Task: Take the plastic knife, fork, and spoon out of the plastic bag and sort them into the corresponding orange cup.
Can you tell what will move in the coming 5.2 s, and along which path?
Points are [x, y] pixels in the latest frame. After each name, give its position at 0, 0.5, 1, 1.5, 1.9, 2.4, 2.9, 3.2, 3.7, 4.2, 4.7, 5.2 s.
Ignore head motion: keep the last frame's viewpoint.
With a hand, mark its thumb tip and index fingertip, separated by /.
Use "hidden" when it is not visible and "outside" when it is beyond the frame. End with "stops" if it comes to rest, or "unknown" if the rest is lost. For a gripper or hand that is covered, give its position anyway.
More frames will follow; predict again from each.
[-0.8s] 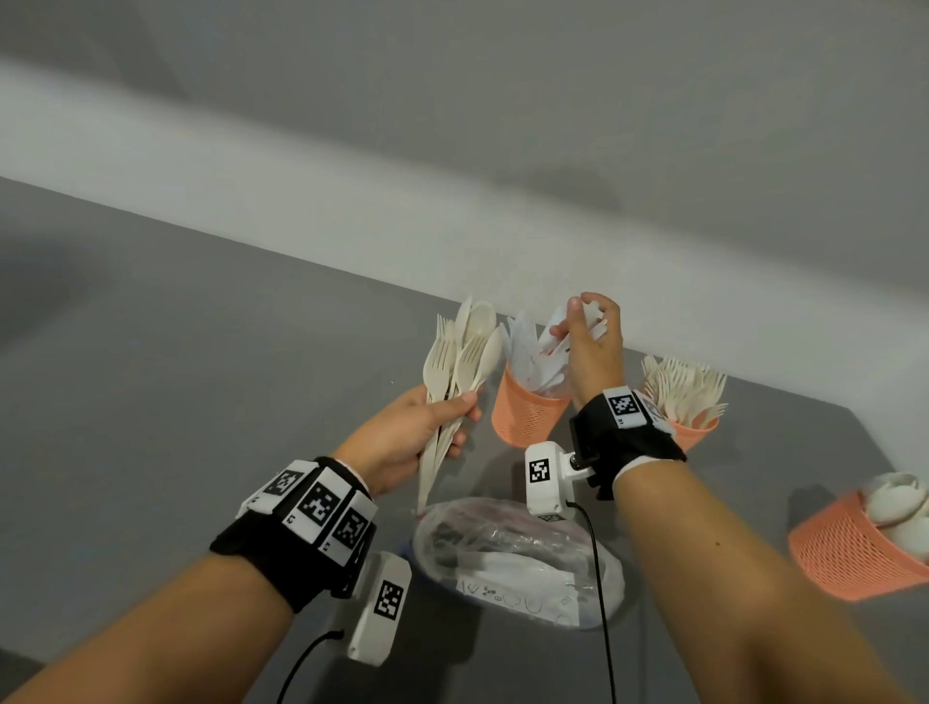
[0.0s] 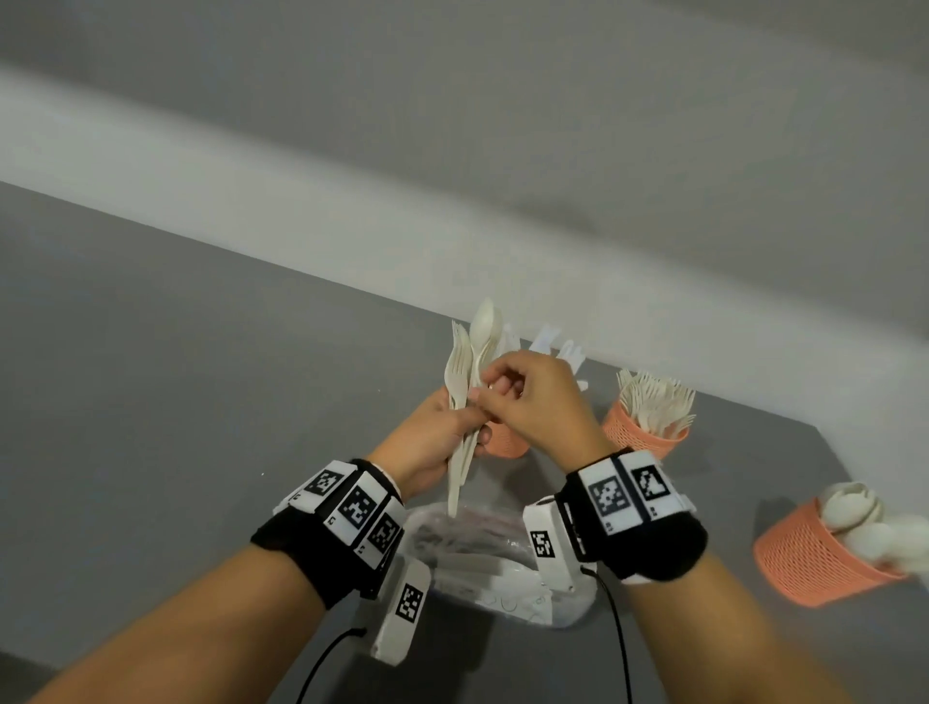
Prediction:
bunch of cream plastic forks: [459, 399] [523, 403] [530, 381] [574, 416] [811, 395] [699, 393] hidden hidden hidden hidden hidden hidden
bunch of cream plastic spoons: [478, 370] [514, 368] [542, 353] [540, 390] [563, 394] [599, 379] [665, 395] [775, 458] outside outside [888, 547] hidden
left hand: [501, 404]/[512, 397] [532, 388]/[553, 387] [539, 406]/[535, 389] [546, 391]/[572, 400] [569, 398]/[580, 417] [606, 382]/[622, 403] [670, 395]/[679, 425] [783, 421]/[796, 479] outside [911, 598]/[853, 492] [897, 610]/[877, 513] [885, 580]/[857, 539]
right hand: [471, 389]/[479, 384] [555, 369]/[550, 369] [493, 396]/[512, 395] [589, 387]/[555, 395] [827, 388]/[826, 361] [693, 392]/[706, 370] [746, 365]/[725, 343] [821, 412]/[807, 388] outside outside [919, 502]/[882, 476] [864, 483]/[856, 454]

